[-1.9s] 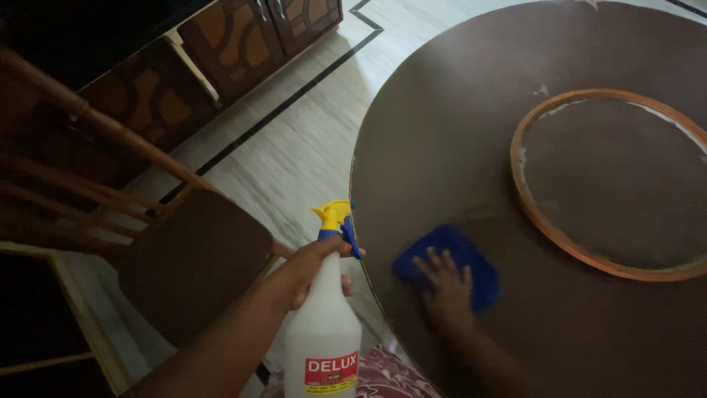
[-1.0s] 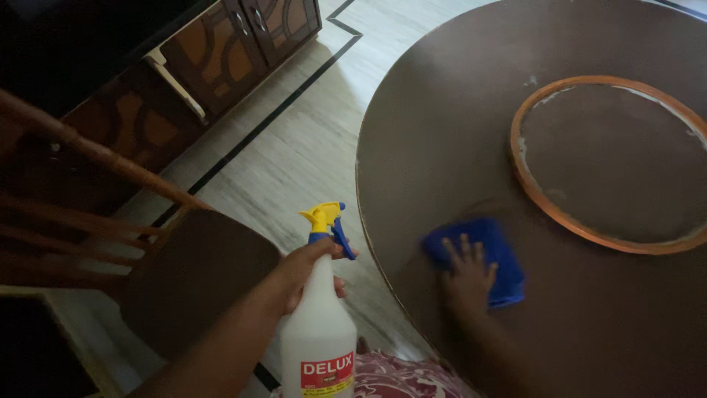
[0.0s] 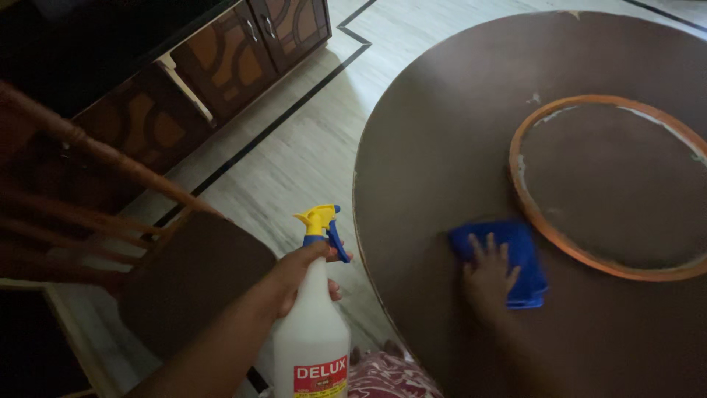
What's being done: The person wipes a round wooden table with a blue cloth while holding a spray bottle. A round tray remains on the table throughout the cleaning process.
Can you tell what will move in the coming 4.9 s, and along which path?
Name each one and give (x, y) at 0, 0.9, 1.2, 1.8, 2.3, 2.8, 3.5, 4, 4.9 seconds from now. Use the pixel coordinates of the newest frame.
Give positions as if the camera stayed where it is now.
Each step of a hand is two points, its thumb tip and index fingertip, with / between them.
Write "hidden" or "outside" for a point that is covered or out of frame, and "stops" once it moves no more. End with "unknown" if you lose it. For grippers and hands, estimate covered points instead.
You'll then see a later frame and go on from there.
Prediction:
white spray bottle with yellow and blue nozzle: (313, 318) (320, 314) (316, 318) (319, 313) (303, 293) (304, 274) (298, 267) (299, 276) (325, 272)
blue cloth: (499, 261) (499, 239) (461, 252) (431, 247) (455, 245) (415, 244) (494, 248) (422, 274) (481, 301)
left hand: (328, 245)/(342, 256) (335, 242)/(345, 253) (327, 247)/(335, 251) (328, 243)/(339, 249) (317, 226)/(333, 234) (320, 211)/(334, 219) (319, 209)/(334, 218) (321, 214)/(339, 224) (349, 218)/(363, 225)
right hand: (465, 267)/(474, 235) (474, 257)/(470, 224) (433, 275)/(433, 241) (411, 278)/(401, 244) (431, 265)/(429, 232) (398, 270)/(384, 243) (460, 253)/(470, 220) (387, 291)/(389, 261) (457, 324)/(451, 287)

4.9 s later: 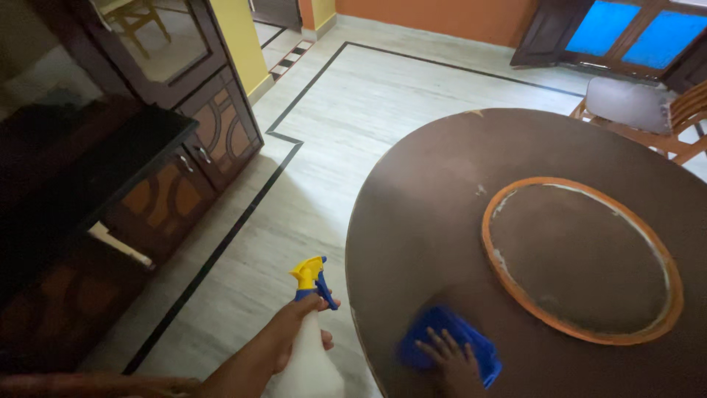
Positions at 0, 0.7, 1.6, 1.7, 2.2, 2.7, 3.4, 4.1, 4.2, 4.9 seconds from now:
white spray bottle with yellow and blue nozzle: (308, 363) (333, 264) (330, 139) (334, 134) (364, 124) (369, 105) (364, 87) (392, 91) (390, 97) (398, 114)
blue cloth: (449, 346) (467, 296) (466, 198) (468, 197) (492, 191) (483, 176) (468, 178) (504, 188) (506, 187) (479, 220)
left hand: (321, 303)/(333, 306) (345, 208)/(355, 213) (350, 95)/(357, 99) (355, 91)/(361, 94) (385, 84)/(388, 89) (395, 71)/(402, 78) (393, 63)/(400, 74) (426, 63)/(432, 76) (429, 72)/(431, 88) (435, 96)/(437, 106)
right hand: (434, 375)/(420, 341) (463, 305)/(465, 283) (472, 182)/(488, 181) (477, 180)/(491, 178) (499, 177)/(510, 183) (492, 163)/(507, 170) (480, 166)/(495, 178) (514, 177)/(527, 186) (512, 178)/(531, 183) (450, 219)/(470, 208)

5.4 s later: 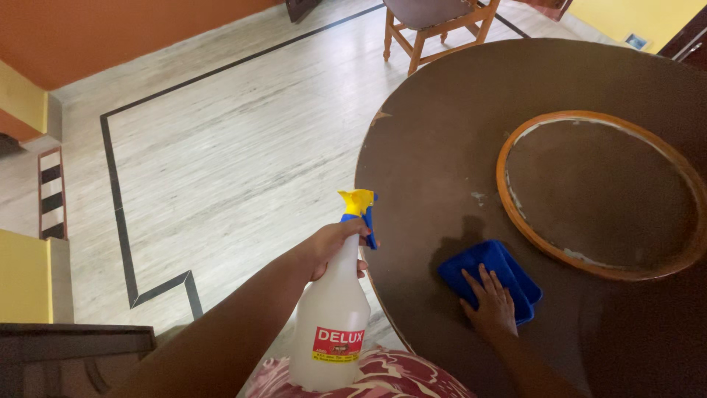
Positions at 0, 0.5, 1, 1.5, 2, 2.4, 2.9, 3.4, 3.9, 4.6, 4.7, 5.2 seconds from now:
white spray bottle with yellow and blue nozzle: (335, 295) (343, 294) (337, 296) (325, 293) (332, 286) (336, 273) (342, 244) (322, 217) (308, 200) (311, 206) (312, 206) (315, 201)
blue cloth: (489, 280) (491, 280) (497, 283) (466, 282) (483, 271) (494, 270) (444, 282) (460, 280) (428, 312) (399, 292) (409, 302) (445, 322)
left hand: (365, 230)/(369, 235) (379, 232)/(377, 239) (361, 226)/(368, 234) (346, 224)/(357, 236) (353, 220)/(362, 227) (364, 213)/(372, 226) (380, 192)/(384, 201) (372, 178)/(379, 188) (364, 171)/(371, 183) (367, 182)/(373, 194) (369, 182)/(375, 194) (367, 172)/(374, 184)
right hand: (461, 301)/(465, 269) (464, 302)/(467, 270) (466, 303)/(473, 271) (432, 295)/(438, 262) (456, 291)/(459, 257) (457, 272)/(474, 244) (417, 309)/(415, 273) (429, 268)/(452, 252) (391, 316)/(419, 287) (367, 289)/(389, 266) (376, 299)/(400, 276) (421, 300)/(451, 292)

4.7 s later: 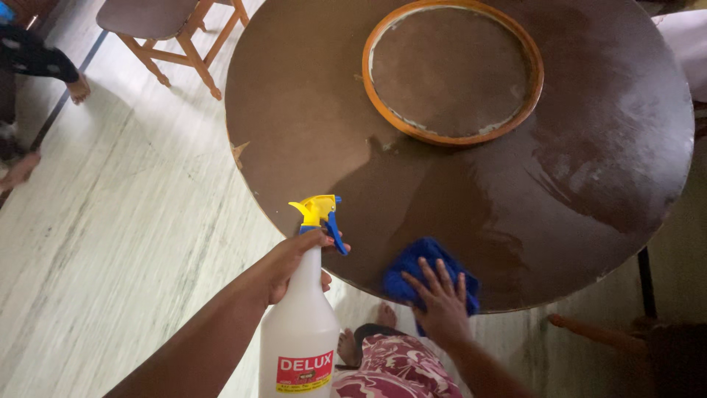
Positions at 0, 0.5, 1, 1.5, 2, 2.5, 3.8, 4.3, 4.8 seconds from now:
white spray bottle with yellow and blue nozzle: (302, 313) (299, 306) (291, 312) (264, 330) (240, 354) (278, 353) (313, 357) (310, 364) (308, 364)
blue cloth: (431, 281) (465, 265) (414, 252) (390, 252) (398, 234) (372, 250) (358, 227) (357, 194) (338, 206)
left hand: (328, 239)/(337, 240) (317, 232)/(327, 232) (305, 239)/(315, 235) (272, 256)/(286, 249) (239, 276)/(255, 267) (255, 285)/(270, 273) (262, 311)/(271, 298) (254, 323)/(264, 312) (252, 323)/(261, 314)
right hand: (407, 306)/(405, 270) (434, 268)/(446, 241) (403, 286)/(387, 254) (370, 281)/(361, 246) (390, 262)/(374, 234) (366, 284)/(347, 255) (367, 257)/(335, 243) (345, 215)/(329, 196) (339, 233)/(315, 221)

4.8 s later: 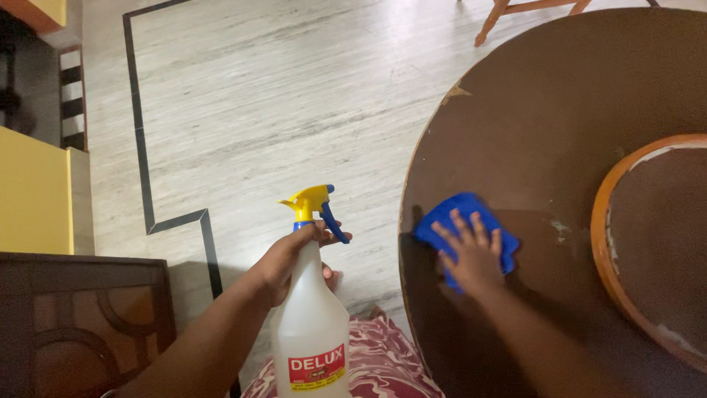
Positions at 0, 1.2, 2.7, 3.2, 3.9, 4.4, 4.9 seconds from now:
white spray bottle with yellow and blue nozzle: (309, 307) (308, 297) (342, 324) (358, 335) (380, 347) (379, 333) (370, 327)
blue cloth: (467, 237) (426, 199) (577, 321) outside outside outside outside
left hand: (319, 231)/(329, 231) (317, 223)/(337, 231) (369, 247)/(375, 247) (393, 259)/(395, 256) (423, 274)/(425, 271) (438, 273)/(448, 276) (436, 277)/(445, 279)
right hand: (438, 253)/(436, 222) (402, 220)/(395, 190) (539, 317)/(557, 290) (579, 390)/(605, 366) outside outside outside

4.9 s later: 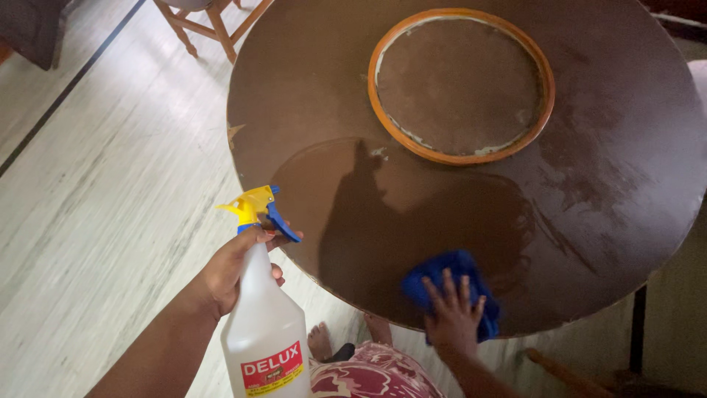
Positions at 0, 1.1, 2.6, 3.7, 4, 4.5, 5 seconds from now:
white spray bottle with yellow and blue nozzle: (263, 308) (252, 318) (219, 340) (157, 329) (161, 313) (181, 284) (177, 278)
blue cloth: (450, 293) (433, 271) (412, 230) (391, 221) (391, 221) (344, 215) (337, 177)
left hand: (266, 234)/(282, 230) (250, 242)/(268, 237) (172, 266)/(183, 252) (129, 256)/(158, 239) (128, 240)/(150, 228) (137, 214)/(159, 205) (137, 207)/(158, 201)
right hand: (425, 313)/(426, 276) (413, 304)/(404, 265) (386, 236)/(392, 211) (370, 231)/(373, 204) (378, 246)/(365, 216) (339, 248)/(317, 226) (327, 199)/(313, 175)

